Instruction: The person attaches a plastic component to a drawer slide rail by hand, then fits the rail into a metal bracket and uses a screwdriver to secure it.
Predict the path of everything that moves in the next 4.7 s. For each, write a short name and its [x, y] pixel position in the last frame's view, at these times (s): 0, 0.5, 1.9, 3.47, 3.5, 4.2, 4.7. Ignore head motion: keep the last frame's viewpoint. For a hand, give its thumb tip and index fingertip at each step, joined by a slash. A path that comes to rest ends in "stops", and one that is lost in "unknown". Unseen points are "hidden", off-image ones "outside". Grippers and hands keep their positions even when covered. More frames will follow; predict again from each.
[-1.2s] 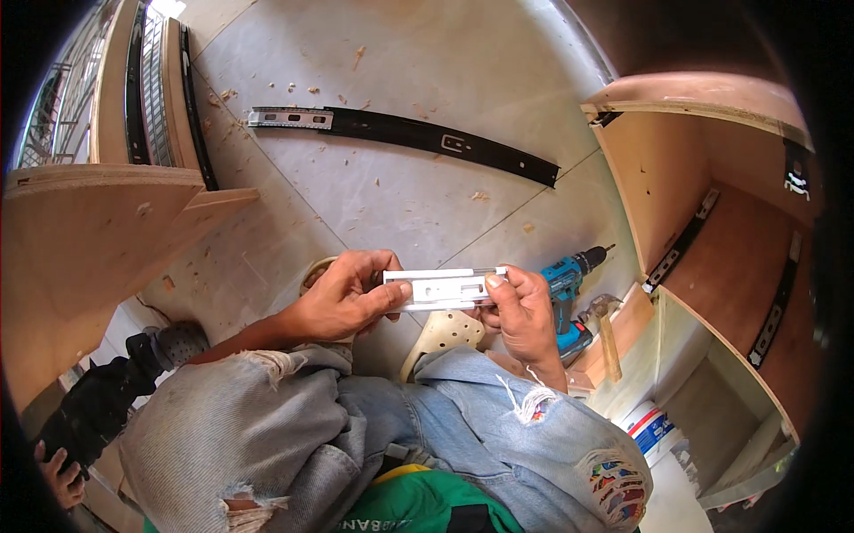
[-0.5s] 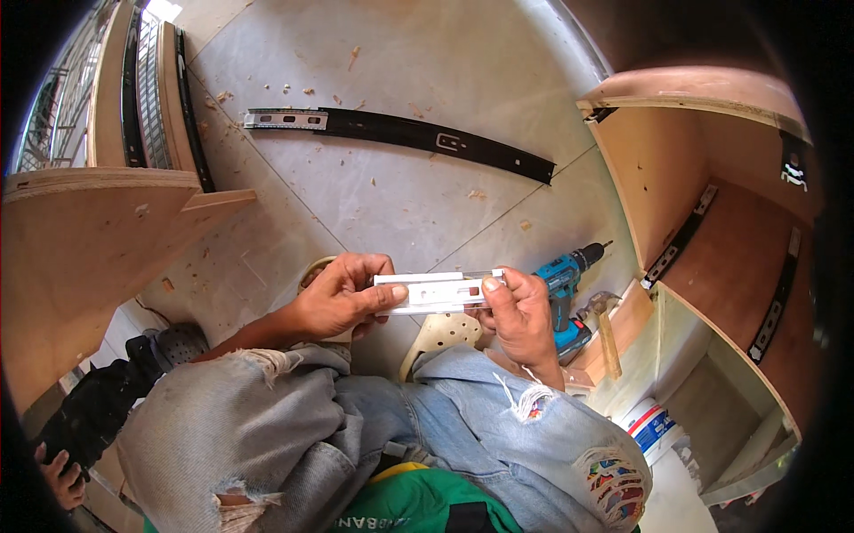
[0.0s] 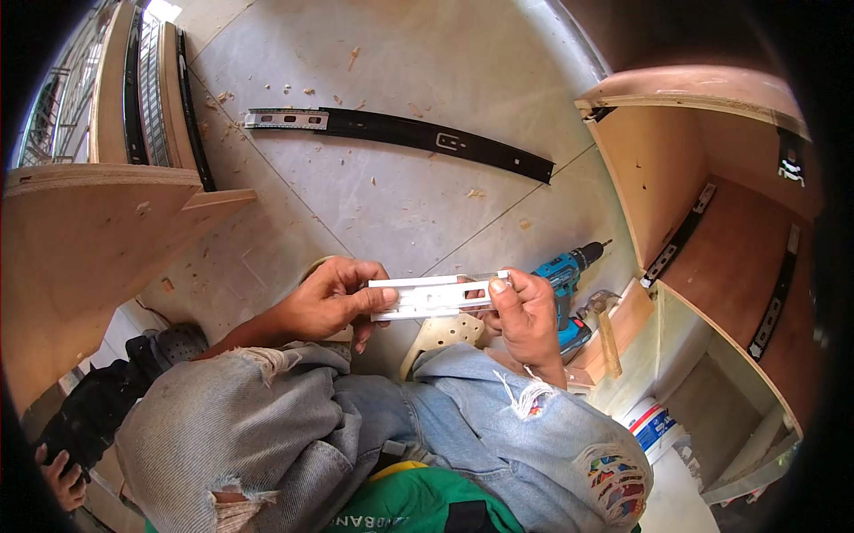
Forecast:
short metal slide piece with white plastic component: [439, 296] [439, 294] [437, 313] [442, 301] stops
left hand: [394, 296]/[388, 313] [387, 287]/[387, 298] [397, 332]/[404, 334] [416, 316]/[447, 298] [416, 316]/[447, 297] [407, 311]/[437, 301] [404, 310]/[435, 301]
right hand: [493, 281]/[477, 296] [505, 280]/[481, 289] [499, 286]/[477, 294] [500, 275]/[481, 296] [500, 275]/[482, 296] [489, 276]/[494, 303] [488, 277]/[496, 306]

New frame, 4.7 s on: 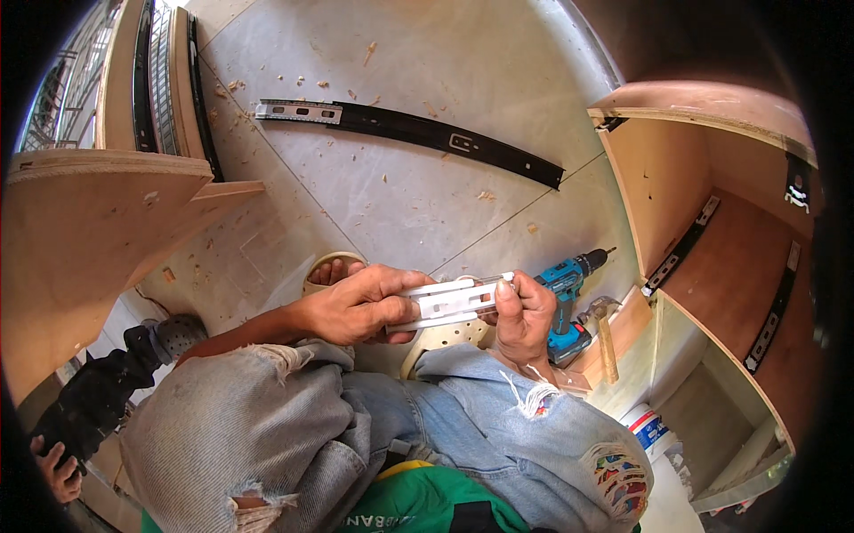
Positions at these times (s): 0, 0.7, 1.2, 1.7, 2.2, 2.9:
short metal slide piece with white plastic component: [450, 302] [447, 286] [445, 273] [446, 269] [443, 268] [441, 246]
left hand: [415, 311]/[444, 302] [417, 300]/[440, 295] [413, 284]/[437, 276] [414, 281]/[439, 274] [417, 281]/[440, 274] [417, 267]/[439, 253]
right hand: [498, 281]/[504, 309] [531, 265]/[515, 268] [580, 262]/[571, 254] [559, 272]/[554, 262] [510, 271]/[504, 255] [481, 277]/[483, 269]

